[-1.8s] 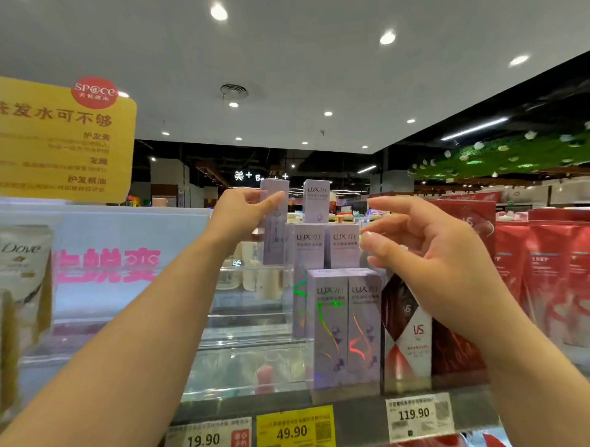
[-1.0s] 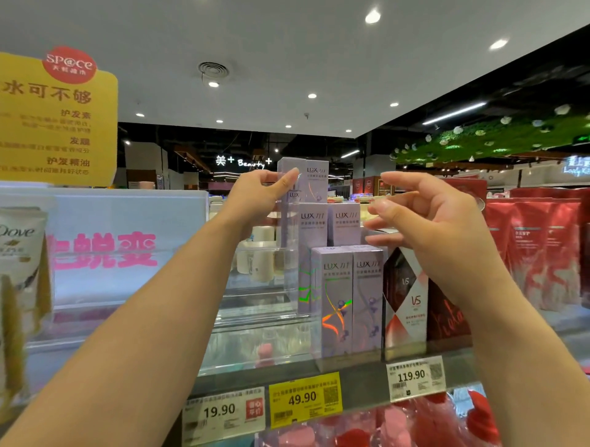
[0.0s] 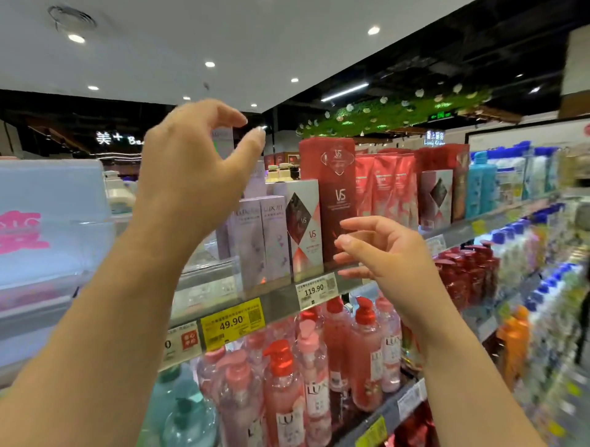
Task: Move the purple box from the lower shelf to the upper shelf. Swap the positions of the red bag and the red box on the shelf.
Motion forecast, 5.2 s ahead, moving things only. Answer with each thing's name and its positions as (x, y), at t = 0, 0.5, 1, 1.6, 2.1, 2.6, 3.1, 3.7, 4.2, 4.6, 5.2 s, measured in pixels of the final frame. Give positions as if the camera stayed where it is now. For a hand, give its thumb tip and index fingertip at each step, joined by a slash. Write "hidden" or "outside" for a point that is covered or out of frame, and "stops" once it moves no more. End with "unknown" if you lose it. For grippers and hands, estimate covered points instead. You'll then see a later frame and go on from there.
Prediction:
red VS Sassoon package: (332, 201) (332, 201) (347, 204) (457, 171) (519, 208) (535, 194) (521, 177) (472, 168) (441, 187) (437, 188) (436, 189)
silver and red diamond-patterned VS box: (437, 199) (437, 199) (437, 199) (437, 199) (438, 201) (439, 204) (454, 191) (460, 192) (442, 201) (420, 200) (349, 203)
left hand: (258, 124)/(244, 118) (345, 146)/(320, 112) (370, 149)/(334, 143) (479, 106)/(440, 71) (537, 157)/(504, 138) (451, 178)/(437, 179) (476, 172)/(460, 163) (493, 157)/(458, 143) (471, 164)/(442, 149) (447, 159)/(423, 146) (378, 160)/(355, 140)
right hand: (341, 239)/(341, 227) (378, 243)/(374, 235) (432, 230)/(432, 227) (462, 200)/(453, 189) (522, 174)/(511, 141) (537, 163)/(516, 146) (523, 147)/(513, 131) (474, 144)/(460, 128) (446, 161)/(425, 144) (438, 162)/(423, 151) (454, 140)/(439, 120)

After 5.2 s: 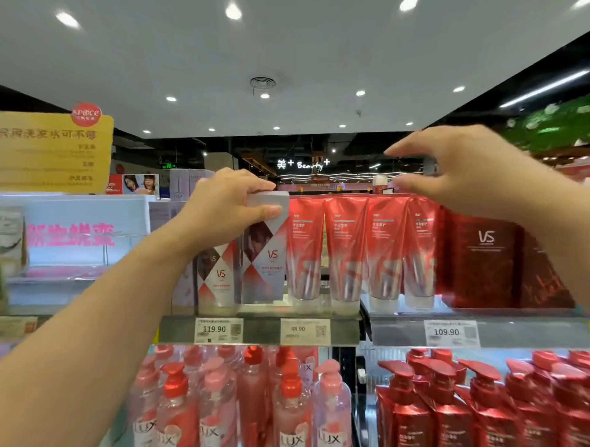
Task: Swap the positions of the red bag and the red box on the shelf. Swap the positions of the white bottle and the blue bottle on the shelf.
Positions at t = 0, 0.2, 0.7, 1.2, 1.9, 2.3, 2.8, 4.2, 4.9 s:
silver and red diamond-patterned VS box: (265, 249) (257, 254) (258, 269) (257, 265) (257, 265) (257, 265) (257, 265) hidden hidden
left hand: (279, 205)/(272, 183) (268, 215)/(264, 193) (265, 230)/(264, 215) (282, 227)/(270, 215) (491, 210)/(471, 192) (508, 184)/(472, 180) (515, 176)/(484, 172) outside unknown
right hand: (393, 181)/(385, 152) (351, 207)/(345, 193) (323, 231)/(321, 224) (321, 259)/(315, 254) (551, 216)/(551, 213) (541, 188)/(533, 169) (535, 187)/(516, 176) outside unknown

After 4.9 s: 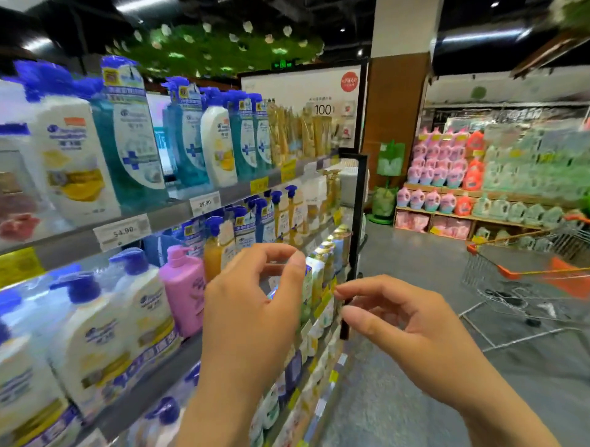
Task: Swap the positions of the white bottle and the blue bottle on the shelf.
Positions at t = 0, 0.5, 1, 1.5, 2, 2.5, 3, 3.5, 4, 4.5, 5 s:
white Head & Shoulders pump bottle with lemon label: (218, 143) (218, 143) (218, 143) (218, 139) (197, 112) (143, 132) (157, 125) (150, 138) (141, 144) (142, 144) (138, 150)
teal Head & Shoulders pump bottle: (131, 143) (131, 143) (131, 143) (131, 143) (135, 143) (138, 143) (182, 127) (203, 139) (202, 142) (207, 144) (214, 142)
left hand: (302, 251)/(305, 261) (280, 188)/(281, 192) (225, 148)/(206, 138) (231, 145)/(209, 136) (215, 120)/(182, 111) (163, 129)/(114, 122) (180, 130)/(136, 118) (168, 142)/(134, 132) (158, 140)/(116, 116) (158, 141)/(113, 109) (153, 153)/(107, 115)
right hand: (350, 317)/(336, 292) (305, 219)/(300, 208) (271, 172)/(270, 155) (270, 148)/(266, 133) (185, 139)/(179, 124) (127, 130)/(126, 112) (182, 128)/(182, 106) (204, 131)/(208, 82) (186, 107)/(203, 84) (188, 112)/(213, 67) (203, 104)/(212, 75)

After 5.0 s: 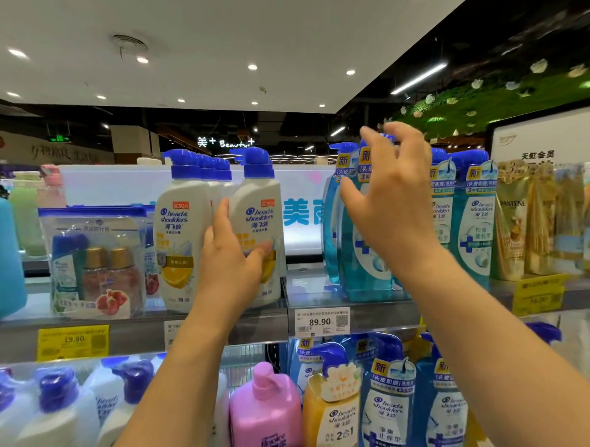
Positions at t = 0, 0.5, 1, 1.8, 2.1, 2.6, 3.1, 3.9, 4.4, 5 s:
amber 2-in-1 pump bottle: (332, 408) (332, 408) (332, 408) (340, 422) (348, 441) outside outside (469, 413) (458, 403) (452, 408)
blue Head & Shoulders pump bottle: (444, 401) (444, 401) (444, 401) (444, 401) (444, 401) (444, 401) (440, 409) outside outside (567, 444)
left hand: (268, 241)/(229, 196) (240, 268)/(219, 229) (292, 323)/(278, 291) (365, 414)/(325, 335) outside/(329, 364) (439, 432)/(394, 381) (483, 441)/(409, 367) (525, 415)/(447, 348) (486, 390)/(439, 339) (464, 386)/(429, 345)
right hand: (345, 178)/(368, 134) (256, 263)/(269, 236) (351, 282)/(350, 261) (490, 368)/(510, 337) (473, 365)/(496, 323) (495, 360)/(509, 323) (440, 396)/(439, 345) outside outside outside/(582, 380)

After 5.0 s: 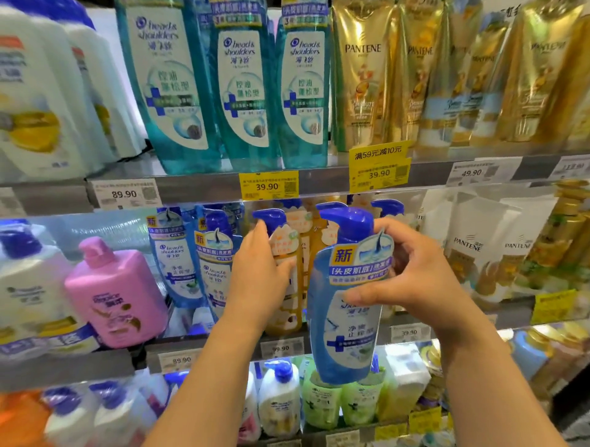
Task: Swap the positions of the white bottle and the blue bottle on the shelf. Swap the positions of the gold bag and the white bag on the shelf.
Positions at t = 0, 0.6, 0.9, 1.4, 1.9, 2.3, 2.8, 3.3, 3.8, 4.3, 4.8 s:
blue Head & Shoulders pump bottle: (348, 297) (200, 284) (168, 276) (190, 284) (179, 283) (179, 283) (179, 283) hidden hidden hidden hidden
gold Pantene tube: (539, 69) (539, 69) (539, 69) (539, 69) (539, 69) (539, 69) (539, 69) (539, 69) (539, 69) (535, 81) (579, 67)
gold Pantene tube with blue band: (444, 83) (444, 83) (444, 83) (444, 83) (444, 83) (444, 83) (444, 83) (444, 83) (444, 83) (433, 93) (427, 93)
left hand: (292, 256)/(269, 221) (123, 248)/(125, 240) (107, 253)/(104, 253) (123, 250)/(120, 253) (197, 262)/(195, 260) (380, 311)/(385, 318) (528, 289)/(539, 288) (498, 183)/(496, 177) (507, 21)/(497, 14) outside outside
right hand: (349, 299)/(349, 239) (158, 292)/(182, 235) (110, 281)/(146, 232) (139, 268)/(174, 230) (206, 293)/(208, 264) (375, 326)/(373, 304) (528, 305)/(523, 294) (562, 173)/(565, 173) (568, 1)/outside (537, 1)/(546, 3) outside

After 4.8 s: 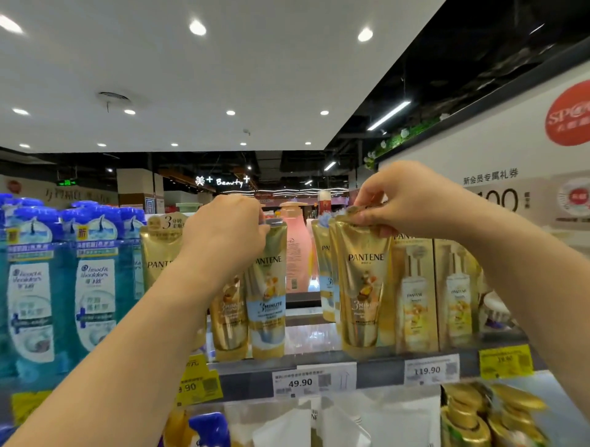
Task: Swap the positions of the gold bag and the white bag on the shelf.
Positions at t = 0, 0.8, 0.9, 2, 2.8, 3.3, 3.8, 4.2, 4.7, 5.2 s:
gold Pantene tube: (361, 281) (391, 279) (383, 277) (270, 278) (266, 285) stops
gold Pantene tube with blue band: (266, 286) (348, 277) (346, 280) (351, 283) stops
white Pantene tube with gold label: (392, 422) (392, 422) (392, 422) (392, 422) (392, 422) outside outside outside outside outside
white Pantene tube with blue label: outside outside outside outside outside outside outside (365, 409) outside outside
left hand: (268, 218)/(259, 220) (352, 211)/(352, 208) (349, 214)/(343, 222) (240, 322)/(237, 318) (361, 437)/(355, 397) (359, 423)/(353, 421) (373, 406)/(366, 409) (377, 429)/(370, 400) (294, 436)/(300, 407) (293, 438)/(284, 405)
right hand: (350, 218)/(355, 218) (379, 200)/(379, 196) (376, 197)/(374, 192) (254, 218)/(256, 215) outside (408, 444)/(418, 446) (487, 433)/(501, 445) outside outside (358, 428)/(344, 398)

